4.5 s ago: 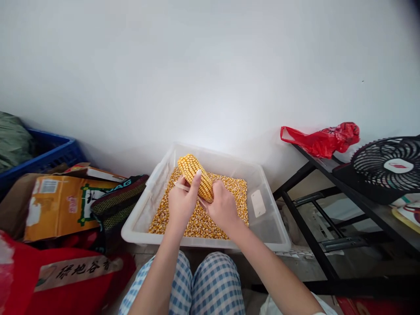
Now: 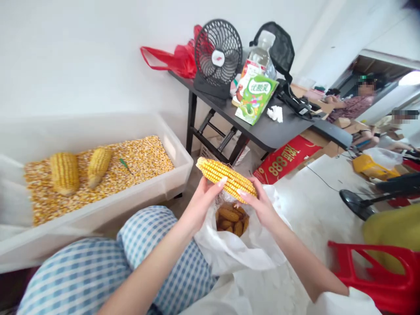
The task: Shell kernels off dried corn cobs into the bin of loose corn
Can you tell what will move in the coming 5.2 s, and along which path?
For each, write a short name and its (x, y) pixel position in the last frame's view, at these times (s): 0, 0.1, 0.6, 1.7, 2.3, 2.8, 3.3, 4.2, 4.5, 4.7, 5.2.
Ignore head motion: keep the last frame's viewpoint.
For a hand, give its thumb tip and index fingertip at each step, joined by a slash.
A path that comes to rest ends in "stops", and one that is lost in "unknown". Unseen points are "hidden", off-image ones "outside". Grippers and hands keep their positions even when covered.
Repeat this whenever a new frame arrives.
long dried corn cob: (227, 179) (215, 177) (182, 104) outside (2, 153) (58, 162) (69, 165) (84, 142) (79, 146) (99, 133) (91, 143)
tuft of brown corn silk: hidden hidden (164, 145) hidden outside outside outside (38, 141) (33, 141) hidden hidden
left hand: (223, 184)/(224, 173) (215, 169)/(216, 165) (171, 153)/(178, 154) unknown
right hand: (240, 196)/(242, 184) (226, 197)/(232, 180) (222, 119)/(202, 121) (31, 118)/(4, 136) outside/(8, 156) (64, 156)/(51, 169) (82, 152)/(60, 167) (94, 140)/(86, 141) (87, 147)/(86, 137) (105, 133)/(101, 130) (106, 135)/(85, 142)

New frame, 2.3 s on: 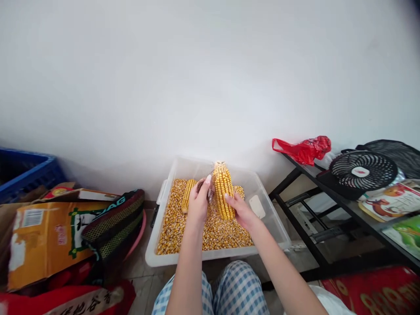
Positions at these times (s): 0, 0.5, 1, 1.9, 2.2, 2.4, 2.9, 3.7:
long dried corn cob: (224, 191) (244, 208) (240, 209) (260, 200) (258, 203) (259, 192) (251, 197) (246, 218)
tuft of brown corn silk: (210, 190) (221, 191) (220, 192) (259, 200) (259, 200) hidden hidden hidden
left hand: (210, 179)/(210, 181) (218, 181)/(218, 188) (219, 180)/(219, 195) (262, 189)/(258, 192) (261, 187)/(256, 203) (251, 189)/(245, 205) (253, 214)/(247, 218) unknown
right hand: (224, 195)/(220, 191) (252, 207)/(236, 210) (249, 202)/(235, 208) (267, 202)/(258, 198) (266, 207)/(256, 194) (267, 195)/(255, 188) (258, 193)/(243, 192) (245, 220)/(243, 201)

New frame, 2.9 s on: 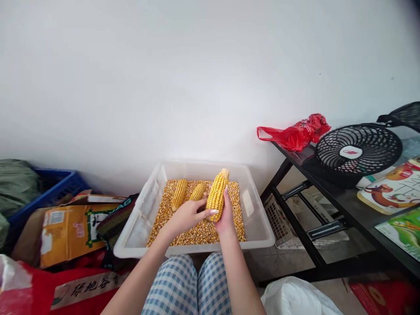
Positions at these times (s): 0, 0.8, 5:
long dried corn cob: (217, 194) (199, 217) (161, 216)
white woven sack: (297, 297) (297, 297) outside
right hand: (226, 190)/(212, 190) (194, 219)/(200, 200) outside

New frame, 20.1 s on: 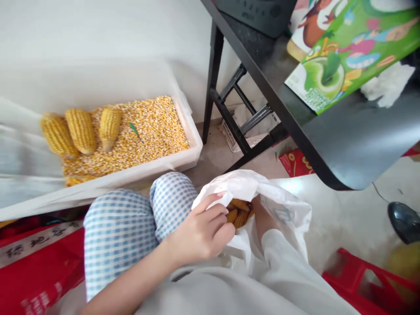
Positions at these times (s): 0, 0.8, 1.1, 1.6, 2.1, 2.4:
white woven sack: (253, 214) (243, 239) (205, 248) outside outside hidden
left hand: (227, 224)/(222, 239) (225, 230)/(224, 232) (190, 248)/(206, 245) outside unknown

